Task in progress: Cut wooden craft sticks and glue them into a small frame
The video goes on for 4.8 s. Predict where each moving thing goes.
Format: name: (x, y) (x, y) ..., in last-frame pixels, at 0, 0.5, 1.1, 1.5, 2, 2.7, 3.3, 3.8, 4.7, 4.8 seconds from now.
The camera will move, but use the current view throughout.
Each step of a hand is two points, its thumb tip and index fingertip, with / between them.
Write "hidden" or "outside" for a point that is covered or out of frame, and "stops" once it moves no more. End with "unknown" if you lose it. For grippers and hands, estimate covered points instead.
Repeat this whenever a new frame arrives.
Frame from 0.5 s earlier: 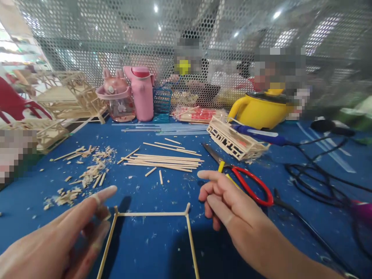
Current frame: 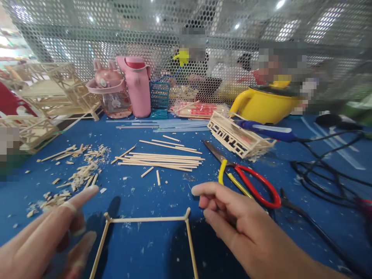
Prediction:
rectangular wooden stick frame: (145, 252) (145, 252) (145, 252) (145, 252) (134, 258) (155, 256) (151, 266) (146, 275) (147, 273) (149, 268)
right hand: (206, 208)/(193, 192) (198, 207)/(187, 194) (194, 198)/(187, 186) (157, 278)/(146, 257) outside (108, 222)/(106, 217) (101, 219)/(103, 221) (94, 227)/(101, 217) (195, 267)/(205, 269) (195, 263)/(204, 265)

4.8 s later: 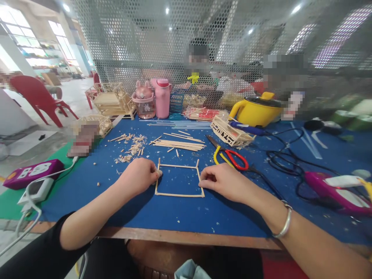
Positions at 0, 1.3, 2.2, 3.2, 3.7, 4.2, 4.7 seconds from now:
rectangular wooden stick frame: (179, 180) (173, 178) (173, 178) (173, 178) (174, 170) (177, 167) (176, 164)
blue hot glue gun: (248, 129) (248, 129) (248, 129) (248, 129) (248, 129) (243, 128) (262, 110)
short wooden stick piece: (177, 152) (177, 152) hidden (208, 164) stops
left hand: (160, 172)/(154, 181) (149, 145)/(150, 141) (148, 142)/(149, 138) (156, 153)/(152, 156) (159, 180)/(158, 178) (179, 177)/(181, 176) (191, 176)/(194, 180)
right hand: (199, 183)/(203, 186) (172, 142)/(171, 143) (183, 141)/(179, 141) (206, 154)/(197, 153) (270, 117)/(278, 98) (239, 139)/(239, 128) (251, 118)/(248, 116)

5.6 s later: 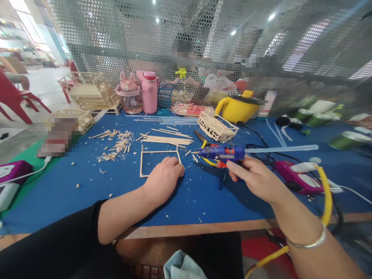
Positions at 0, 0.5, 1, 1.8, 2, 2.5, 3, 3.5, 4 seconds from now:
blue hot glue gun: (223, 154) (218, 164) (213, 167) (210, 166) (211, 166) (242, 134) (220, 116) (224, 115) (226, 124)
left hand: (179, 171)/(181, 177) (180, 177)/(179, 185) (179, 186)/(177, 187) (178, 182)/(176, 184) (178, 182)/(176, 185) (178, 181)/(178, 183) (173, 172)/(178, 177) (173, 171)/(177, 177) (171, 171)/(175, 176)
right hand: (225, 162)/(235, 179) (221, 170)/(232, 186) (216, 173)/(212, 175) (213, 172)/(206, 168) (214, 172)/(209, 172) (239, 140)/(233, 152) (218, 120)/(220, 118) (226, 118)/(223, 116) (205, 137)/(200, 138)

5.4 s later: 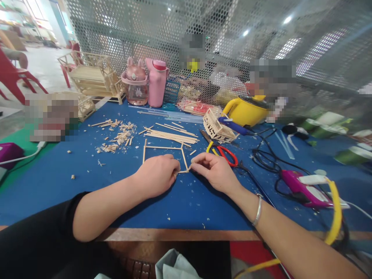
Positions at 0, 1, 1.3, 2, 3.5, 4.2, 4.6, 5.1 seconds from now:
left hand: (173, 172)/(175, 176) (174, 171)/(176, 175) (175, 170)/(177, 175) (175, 170)/(178, 175) (168, 170)/(169, 177) stops
right hand: (190, 165)/(192, 165) (192, 169)/(188, 166) (203, 169)/(191, 158) (202, 156)/(196, 154) (208, 162)/(196, 153) (202, 166)/(189, 162) stops

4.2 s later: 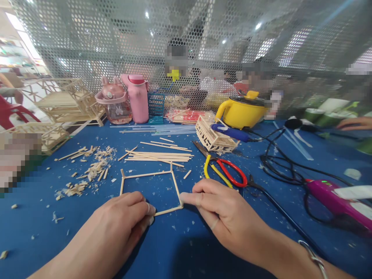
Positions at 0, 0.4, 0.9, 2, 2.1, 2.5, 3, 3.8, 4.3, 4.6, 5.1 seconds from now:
rectangular wooden stick frame: (151, 194) (151, 193) (151, 194) (149, 194) (149, 194) (149, 194) (150, 195) (130, 201) (135, 197) (152, 214) (152, 214)
short wooden stick piece: (182, 202) (182, 202) (182, 203) (182, 203) (182, 203) (182, 203) (182, 203) (165, 187) (163, 172) (153, 170) (129, 166)
left hand: (148, 213)/(155, 222) (147, 214)/(153, 223) (149, 213)/(153, 224) (108, 160)/(112, 149) (107, 163)/(112, 150) (124, 176)/(133, 163) (142, 227)/(141, 223) (143, 224)/(158, 208) (155, 203)/(162, 197) (168, 185)/(161, 178) (90, 152)/(100, 147)
right hand: (196, 202)/(177, 198) (196, 201)/(176, 197) (196, 201)/(177, 197) (229, 172)/(230, 185) (228, 169)/(229, 182) (228, 170)/(227, 180) (195, 162)/(189, 159) (187, 174)/(186, 178) (194, 162)/(193, 166) (194, 160)/(186, 159) (190, 171)/(191, 172)

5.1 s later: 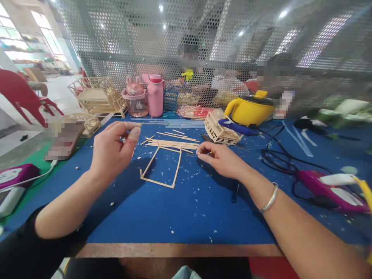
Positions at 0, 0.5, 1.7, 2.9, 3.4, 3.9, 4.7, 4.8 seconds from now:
rectangular wooden stick frame: (162, 165) (162, 166) (166, 174) (167, 163) stops
blue hot glue gun: (236, 127) (236, 127) (236, 127) (236, 127) (236, 127) (236, 127) (250, 109) (254, 110)
left hand: (137, 131)/(139, 130) (156, 152)/(147, 159) (156, 153)/(154, 157) (146, 147)/(146, 135) (166, 187)/(163, 193) (193, 177)/(191, 182) (184, 218)/(189, 223) (180, 217)/(184, 223)
right hand: (198, 155)/(199, 156) (191, 155)/(188, 157) (181, 162)/(181, 163) (194, 154)/(193, 155) (193, 169)/(192, 166) (202, 180)/(197, 173) (254, 102)/(243, 115) (258, 104)/(246, 118)

